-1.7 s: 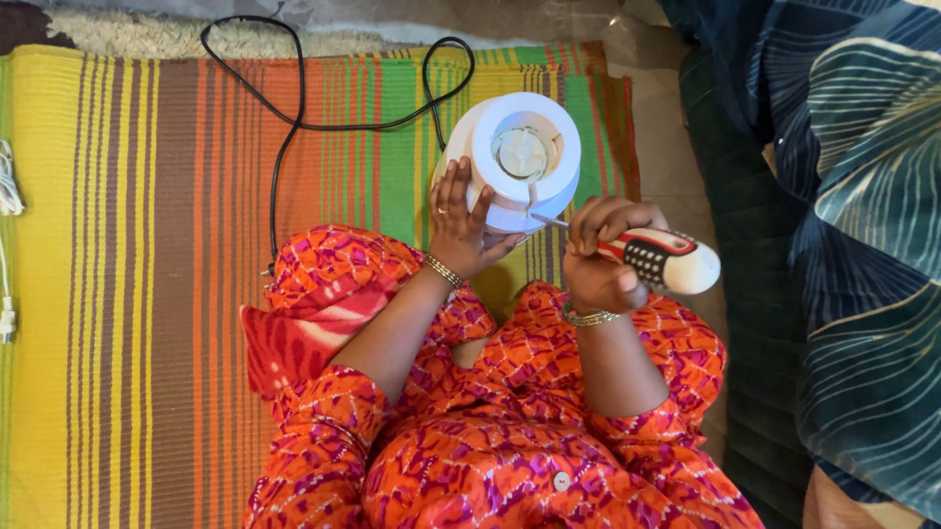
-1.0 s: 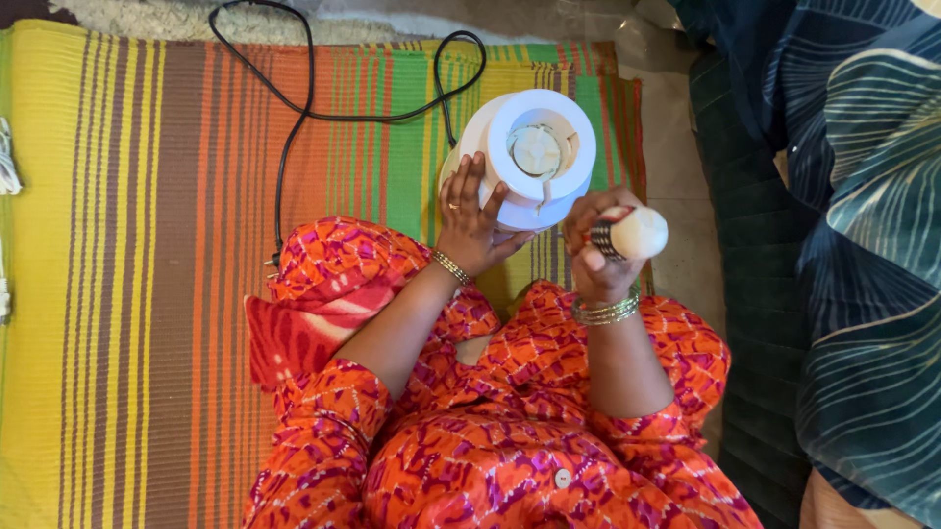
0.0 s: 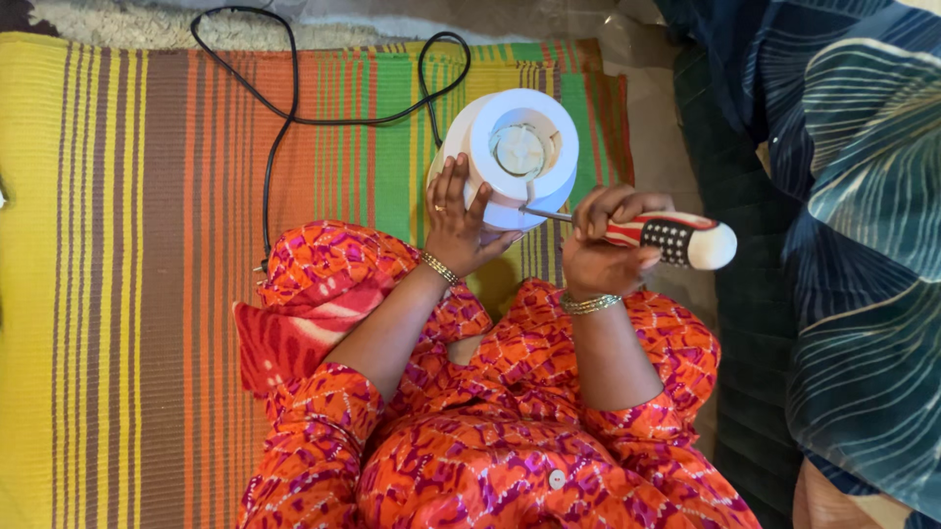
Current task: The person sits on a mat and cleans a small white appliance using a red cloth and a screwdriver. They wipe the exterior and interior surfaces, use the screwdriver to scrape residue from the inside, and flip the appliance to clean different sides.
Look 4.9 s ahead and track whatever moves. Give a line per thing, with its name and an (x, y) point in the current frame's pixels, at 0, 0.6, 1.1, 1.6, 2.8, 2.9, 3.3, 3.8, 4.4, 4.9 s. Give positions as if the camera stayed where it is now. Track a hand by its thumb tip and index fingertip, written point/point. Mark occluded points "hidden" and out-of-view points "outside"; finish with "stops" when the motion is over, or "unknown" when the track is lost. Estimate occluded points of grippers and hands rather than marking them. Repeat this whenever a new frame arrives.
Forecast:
stars-and-stripes screwdriver: (654, 235) (707, 242) (650, 121) (592, 130) (794, 198) (790, 196) (677, 254) (617, 246) (593, 261) (635, 211)
left hand: (516, 234)/(486, 185) (516, 238)/(474, 186) (449, 196)/(415, 175) (431, 175)/(440, 140) (460, 175)/(452, 136) (460, 176)/(452, 137) (459, 176)/(450, 138) (466, 175)/(456, 136) stops
right hand: (654, 259)/(626, 216) (708, 267)/(689, 215) (615, 142)/(641, 149) (577, 146)/(577, 150) (832, 184)/(817, 179) (811, 184)/(807, 171) (629, 252)/(683, 215) (572, 242)/(619, 212) (554, 265)/(566, 225) (619, 220)/(600, 200)

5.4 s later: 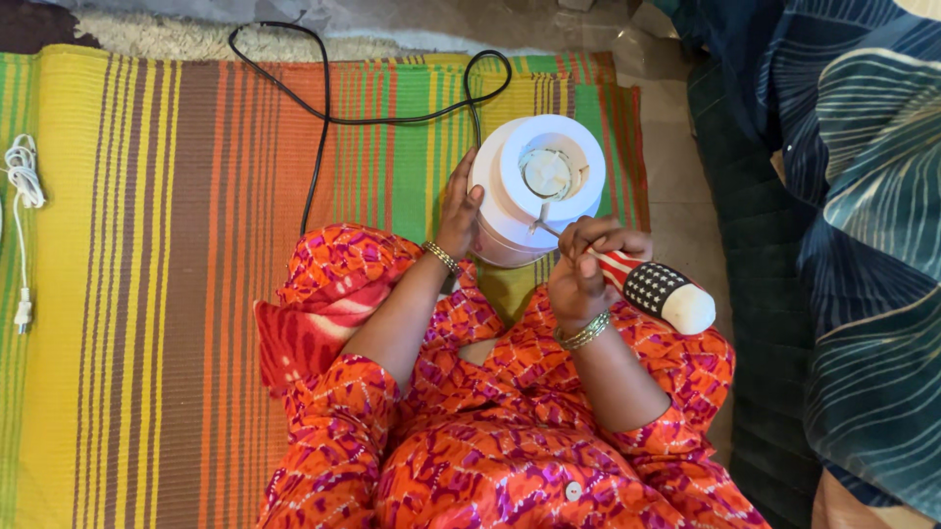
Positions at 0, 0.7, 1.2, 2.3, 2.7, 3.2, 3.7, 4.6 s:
stars-and-stripes screwdriver: (637, 279) (629, 256) (676, 210) (701, 188) (684, 210) (703, 246) (648, 273) (653, 243)
left hand: (480, 188)/(470, 148) (483, 189)/(473, 149) (481, 188)/(473, 147) (533, 260)/(534, 260) (525, 273)/(526, 276) (528, 258)/(519, 261) (535, 274)/(539, 241) (528, 267)/(523, 219)
right hand: (587, 257)/(610, 243) (581, 256)/(599, 232) (630, 212)/(627, 204) (661, 198)/(649, 197) (714, 223)/(651, 201) (686, 269)/(686, 220) (609, 297)/(635, 245) (643, 252)/(642, 219)

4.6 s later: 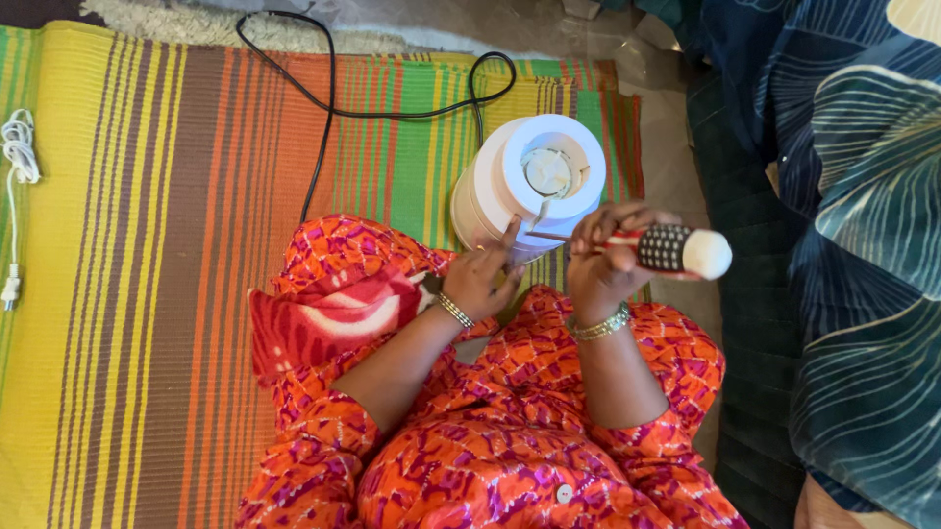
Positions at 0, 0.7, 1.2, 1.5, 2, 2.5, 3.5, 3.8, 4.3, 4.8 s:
stars-and-stripes screwdriver: (644, 245) (645, 261) (611, 273) (612, 272) (647, 272) (626, 278) (612, 249) (612, 239) (650, 259) (637, 265)
left hand: (520, 266)/(517, 217) (515, 251)/(522, 220) (507, 243)/(501, 203) (508, 245)/(500, 200) stops
right hand: (633, 253)/(634, 221) (610, 257)/(639, 236) (570, 241)/(607, 246) (570, 243)/(603, 248) (600, 248)/(630, 249) (572, 272)/(598, 264) (566, 220)/(589, 225) (571, 205)/(591, 216) (610, 226)/(625, 239) (585, 243)/(606, 247)

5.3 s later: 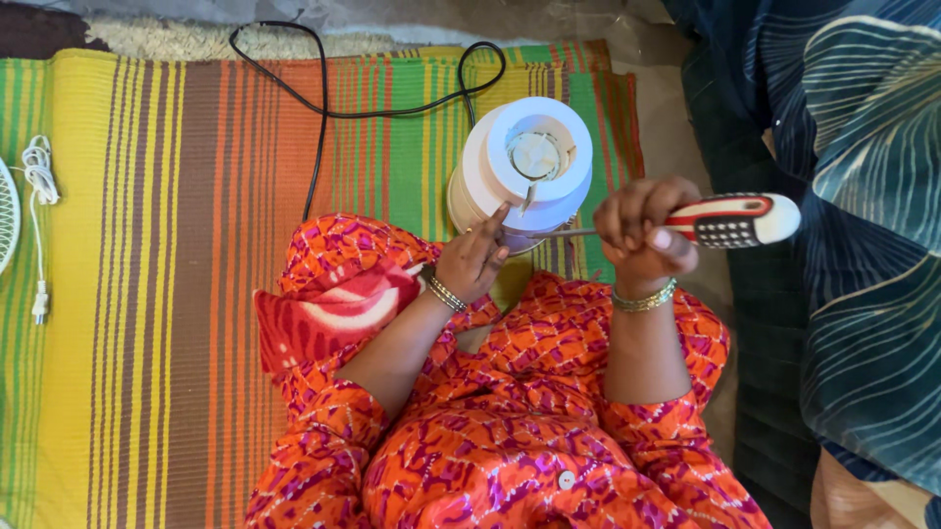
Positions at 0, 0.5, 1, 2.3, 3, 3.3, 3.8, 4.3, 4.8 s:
stars-and-stripes screwdriver: (691, 223) (718, 231) (729, 229) (707, 231) (728, 222) (734, 222) (743, 220) (743, 231) (720, 258)
left hand: (505, 248)/(503, 203) (521, 257)/(515, 212) (502, 267)/(488, 259) (556, 263)/(517, 207) (525, 277)/(509, 215) (522, 301)/(507, 309) (483, 265)/(471, 259) (436, 242)/(425, 247) (426, 262)/(418, 260)
right hand: (659, 235)/(658, 229) (683, 222)/(687, 224) (692, 222)/(694, 224) (669, 225)/(677, 229) (704, 217)/(697, 219) (715, 216)/(704, 218) (723, 213)/(711, 217) (723, 223)/(712, 224) (730, 286)/(670, 240)

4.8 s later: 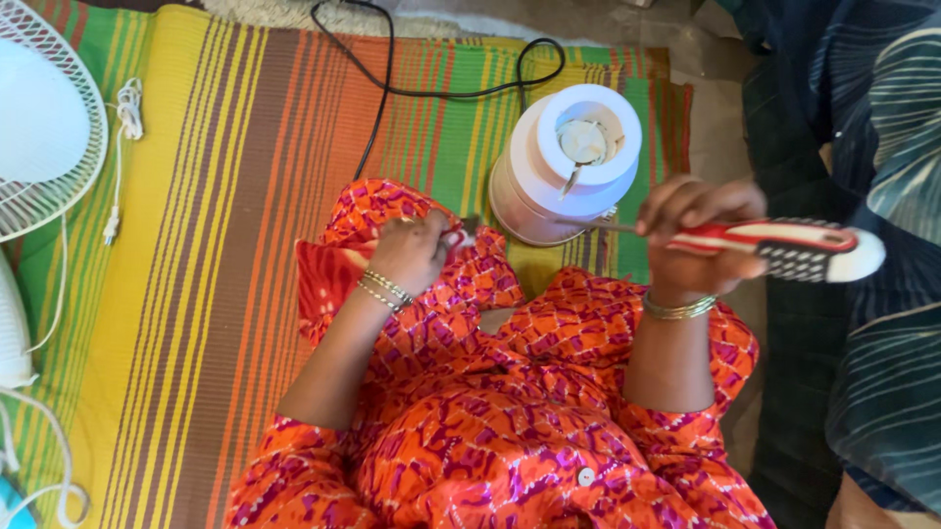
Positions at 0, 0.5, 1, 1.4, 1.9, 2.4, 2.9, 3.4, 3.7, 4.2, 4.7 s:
stars-and-stripes screwdriver: (750, 242) (816, 316) (656, 261) (568, 320) (537, 306) (550, 306) (537, 319) (525, 313) (573, 274) (683, 253) (648, 239)
red patterned cloth: (341, 273) (399, 263) (388, 262) (380, 259) (396, 261) (499, 225) (512, 213) (505, 220) (510, 217) (482, 248) (375, 266)
white mixer grinder base: (566, 162) (566, 162) (566, 162) (566, 162) (566, 162) (578, 144) (578, 144) (578, 149) (576, 148) (570, 157) (564, 152)
left hand: (448, 236)/(441, 234) (540, 210)/(525, 191) (539, 201)/(528, 187) (537, 214)/(533, 203) (531, 228)/(531, 201) (590, 78)/(564, 35) (605, 70)/(581, 88) (601, 74)/(580, 91) (603, 74)/(578, 91) (601, 72)/(579, 78) (491, 216)/(472, 216)
right hand: (757, 270)/(698, 222) (842, 354)/(795, 269) (614, 271)/(618, 232) (524, 293)/(550, 267) (494, 283)/(531, 272) (504, 284)/(537, 268) (490, 300)/(528, 279) (484, 274)/(519, 270) (530, 232)/(555, 247) (649, 246)/(644, 253) (623, 237)/(614, 244)

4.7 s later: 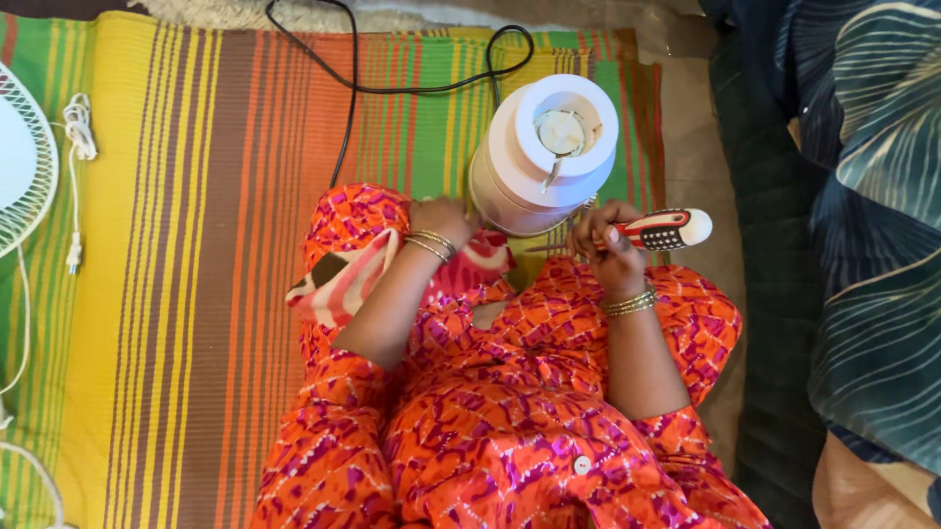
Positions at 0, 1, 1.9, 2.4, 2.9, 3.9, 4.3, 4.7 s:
stars-and-stripes screwdriver: (640, 232) (717, 251) (627, 347) (568, 346) (547, 327) (541, 306) (549, 314) (540, 287)
red patterned cloth: (368, 276) (593, 359) (516, 290) (525, 263) (518, 254) (511, 257) (517, 253) (510, 247)
white mixer grinder base: (545, 153) (545, 153) (545, 153) (545, 153) (545, 153) (545, 153) (571, 144) (568, 143)
left hand: (479, 214)/(461, 215) (547, 279)/(569, 276) (514, 234)/(505, 229) (523, 219)/(516, 212) (526, 218)/(518, 205) (600, 61)/outside (632, 81)/(596, 82) (629, 80)/(590, 85)
right hand: (615, 233)/(605, 238) (728, 240)/(679, 240) (588, 310)/(598, 297) (515, 333)/(543, 304) (499, 315)/(530, 289) (500, 274)/(528, 268) (498, 281)/(526, 272) (493, 259)/(525, 251)

